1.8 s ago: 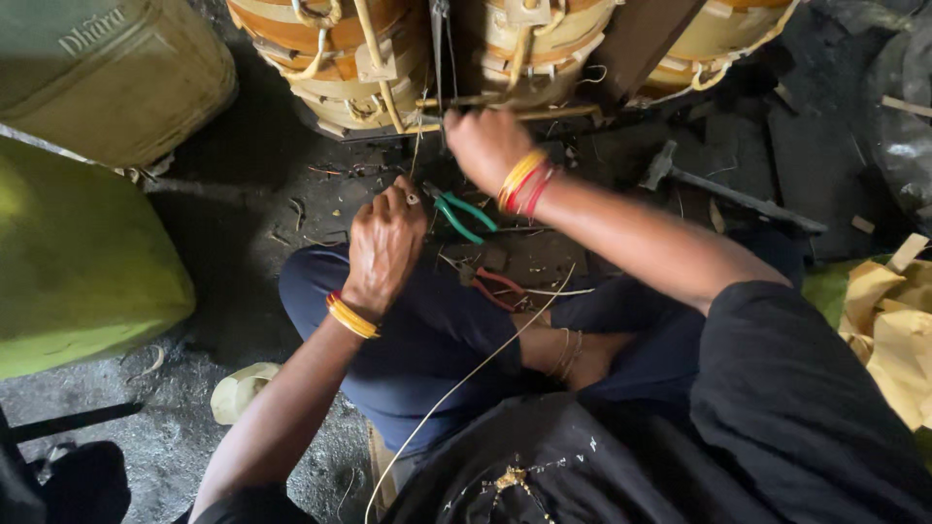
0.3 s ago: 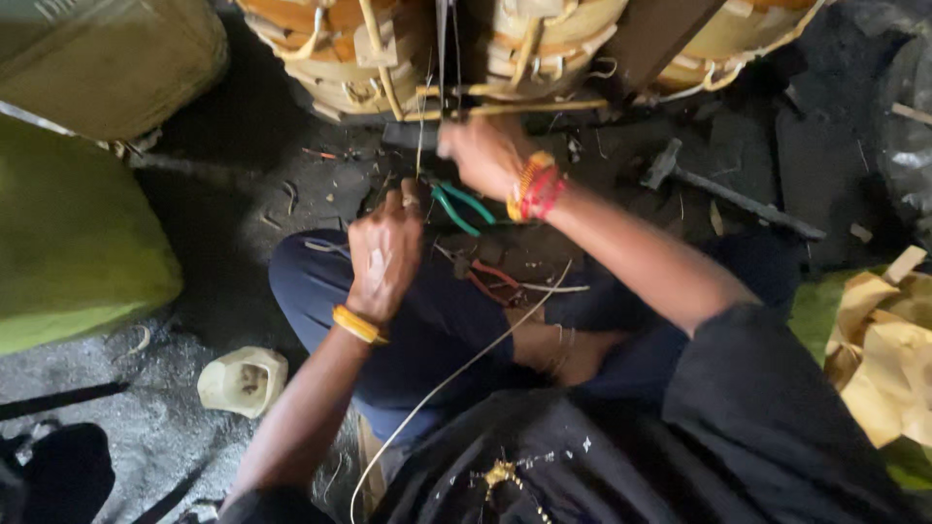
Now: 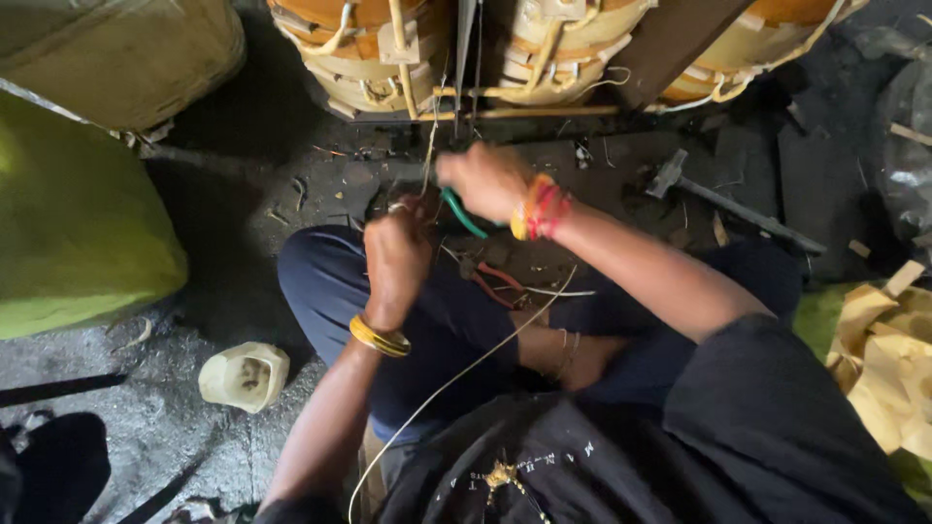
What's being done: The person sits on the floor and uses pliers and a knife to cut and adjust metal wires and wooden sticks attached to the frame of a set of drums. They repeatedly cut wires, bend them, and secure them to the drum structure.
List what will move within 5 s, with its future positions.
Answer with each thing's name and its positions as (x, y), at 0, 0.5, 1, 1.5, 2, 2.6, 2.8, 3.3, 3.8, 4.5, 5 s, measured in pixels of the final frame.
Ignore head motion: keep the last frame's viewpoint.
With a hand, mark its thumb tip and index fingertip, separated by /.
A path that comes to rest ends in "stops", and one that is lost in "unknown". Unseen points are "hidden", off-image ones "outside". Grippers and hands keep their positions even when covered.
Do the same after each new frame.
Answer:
green-handled cutting pliers: (460, 213) (460, 213) (460, 213) (460, 213) (460, 213) (460, 213) (454, 198) (446, 248) (459, 248) (650, 218) (652, 219)
dark metal knife: (450, 150) (397, 205) (450, 111) (442, 183) (453, 241) (546, 222) stops
thin white sleeve tube: (559, 293) (559, 293) (559, 293) (559, 293) (559, 293) (559, 293) (559, 293) (559, 293) (559, 293) (564, 295) (524, 196)
thin metal drum wire: (431, 148) (424, 152) (429, 172) (430, 176) (431, 203) (431, 162) (429, 168) (430, 163) (438, 180) (432, 174) (427, 169)
left hand: (414, 215)/(421, 204) (407, 223)/(414, 220) (413, 236)/(428, 242) (413, 251)/(430, 256) (419, 269)/(434, 273) (425, 163)/(434, 177) (415, 214)/(425, 228) (427, 205)/(439, 224) (436, 200)/(443, 221) (546, 284)/(542, 286) (517, 194)/(506, 174)
right hand: (464, 174)/(449, 173) (445, 181)/(428, 175) (457, 160)/(446, 159) (449, 215)/(442, 209) (485, 241)/(479, 240) (448, 230)/(467, 195) (443, 213)/(460, 191) (472, 251)/(458, 248) (468, 238)/(463, 228) (618, 213)/(614, 218) (600, 220)/(603, 199)

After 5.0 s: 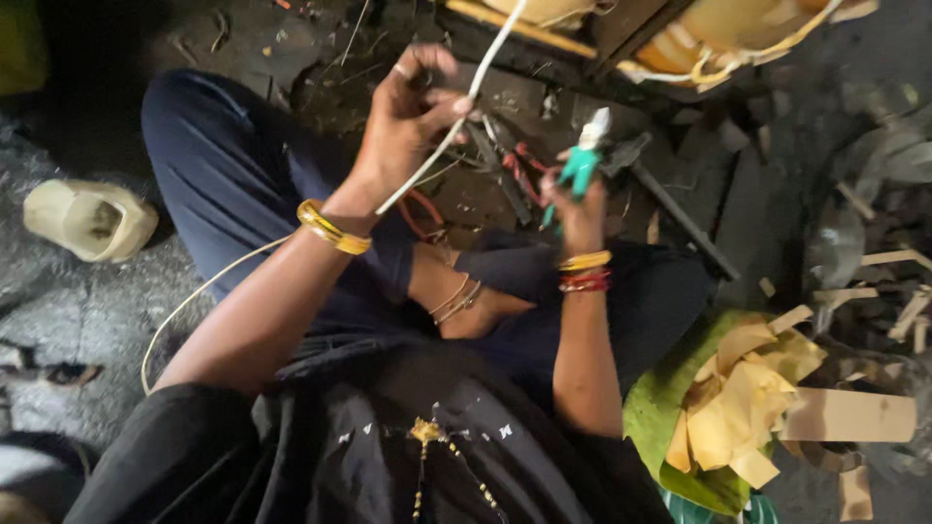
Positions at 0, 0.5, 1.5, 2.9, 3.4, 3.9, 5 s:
green-handled cutting pliers: (581, 163) (476, 191) (557, 204) (526, 205) (523, 204) (523, 209) (509, 218)
thin white sleeve tube: (466, 109) (458, 152) (505, 156) (498, 159) (495, 159) (495, 157) (539, 169)
left hand: (464, 111)/(458, 83) (455, 155)/(479, 120) (513, 170)/(541, 136) (499, 191)/(529, 150) (493, 197)/(529, 146) (488, 199)/(528, 144) (488, 221)/(537, 185)
right hand: (548, 180)/(559, 159) (476, 204)/(476, 194) (561, 224)/(564, 209) (526, 231)/(524, 203) (525, 231)/(520, 197) (518, 232)/(515, 198) (553, 165)/(542, 154)

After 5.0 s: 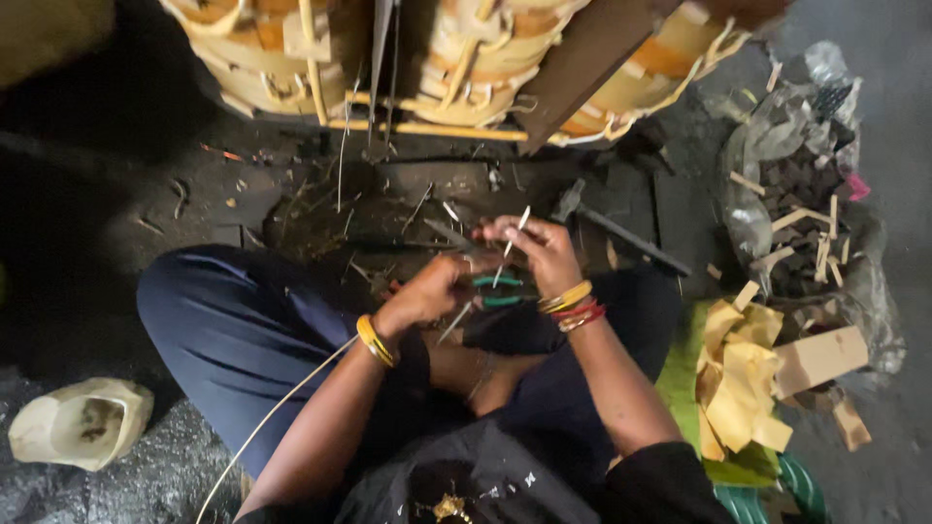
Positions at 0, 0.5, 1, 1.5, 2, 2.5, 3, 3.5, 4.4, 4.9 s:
thin white sleeve tube: (511, 242) (529, 226) (495, 257) (410, 270) (404, 291) (399, 285) (386, 188) (363, 154) (359, 129) hidden
thin metal drum wire: (342, 163) (359, 161) (372, 160) (383, 159) (394, 176) (388, 172) (380, 125) (371, 199) (357, 184) hidden
right hand: (515, 231)/(501, 224) (532, 225)/(531, 219) (499, 243)/(502, 217) (409, 243)/(405, 215) (399, 267)/(396, 239) (394, 255)/(393, 226) (383, 159)/(395, 156) (367, 200)/(364, 209) (357, 198)/(359, 205) (355, 193)/(349, 185)

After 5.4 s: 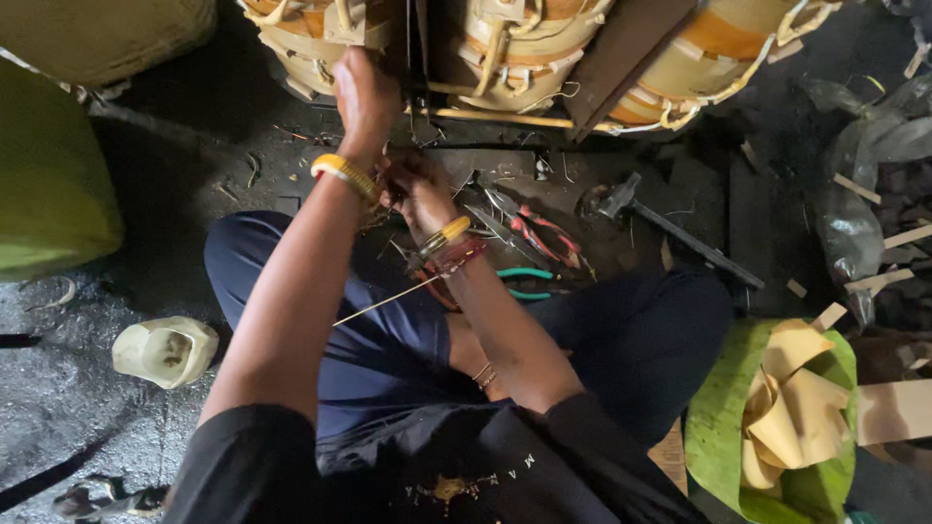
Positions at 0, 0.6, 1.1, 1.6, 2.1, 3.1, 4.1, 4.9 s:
thin white sleeve tube: hidden (407, 71) (417, 57) (412, 61) (416, 80) stops
thin metal drum wire: hidden (398, 144) (403, 132) (394, 123) (399, 151) (447, 147) (457, 100) (452, 97)
left hand: (383, 61)/(369, 54) (404, 86)/(388, 83) (413, 79)/(388, 89) (397, 95)/(385, 93) (407, 114)/(410, 113) (428, 108)/(432, 103) (422, 96)/(428, 92) (422, 98)/(428, 95)
right hand: (391, 166)/(385, 162) (400, 165)/(402, 162) (400, 161)/(400, 160) (382, 157)/(378, 158) (390, 176)/(384, 176) (451, 178)/(452, 182) (480, 106)/(480, 113) (469, 99)/(466, 106)

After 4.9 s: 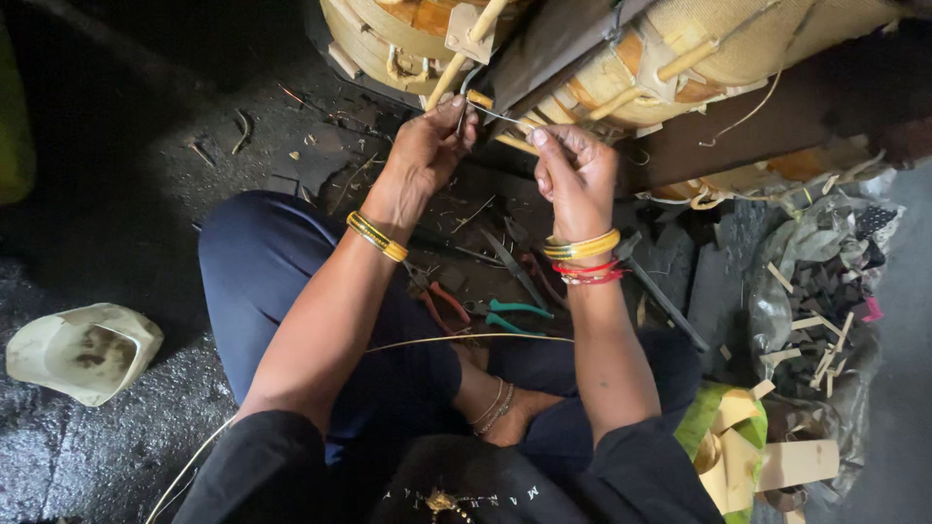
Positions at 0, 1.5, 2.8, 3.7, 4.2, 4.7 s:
thin white sleeve tube: (467, 86) (470, 63) stops
thin metal drum wire: (502, 116) (472, 119) (456, 117) (474, 122) (353, 85) (420, 100)
left hand: (456, 100)/(461, 99) (435, 87)/(438, 92) (423, 110)/(420, 98) (440, 110)/(427, 89) (416, 70)/(415, 77) (426, 109)/(403, 83)
right hand: (539, 134)/(530, 139) (531, 116)/(534, 107) (517, 113)/(521, 103) stops

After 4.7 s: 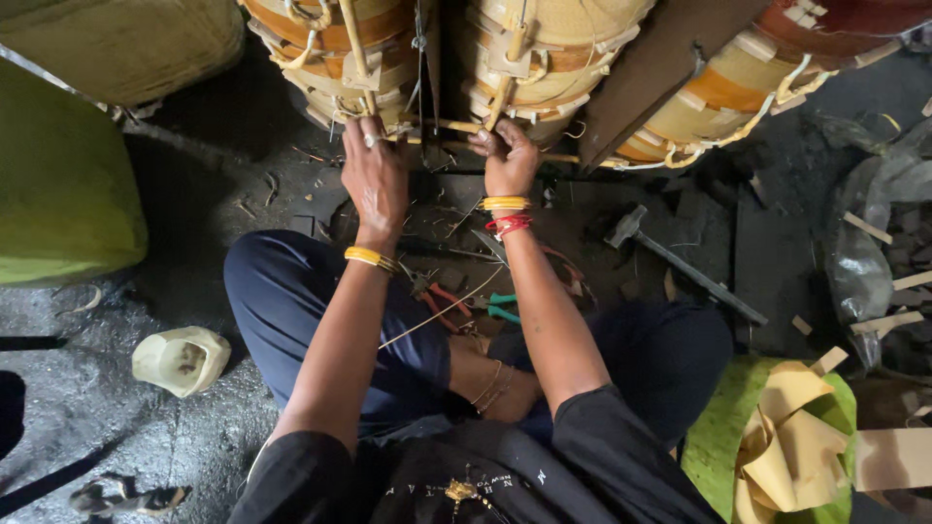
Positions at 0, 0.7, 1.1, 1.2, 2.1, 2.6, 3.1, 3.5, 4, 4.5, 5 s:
thin metal drum wire: (393, 134) (385, 133) hidden hidden hidden (363, 134) (419, 136) (331, 132) (364, 134) (406, 161) (363, 129)
left hand: (400, 139)/(375, 124) (398, 132)/(393, 125) (352, 142)/(344, 133) (340, 140)/(328, 134) (348, 118)/(335, 112) (387, 119)/(386, 124) (395, 128)/(383, 117) (389, 114)/(388, 116) (392, 133)/(366, 117) (388, 125)/(391, 127) (380, 131)/(364, 104)
right hand: (482, 124)/(482, 115) (479, 121)/(480, 110) (458, 122)/(476, 98) (453, 119)/(478, 91) (455, 110)/(467, 93) (470, 118)/(471, 106) stops

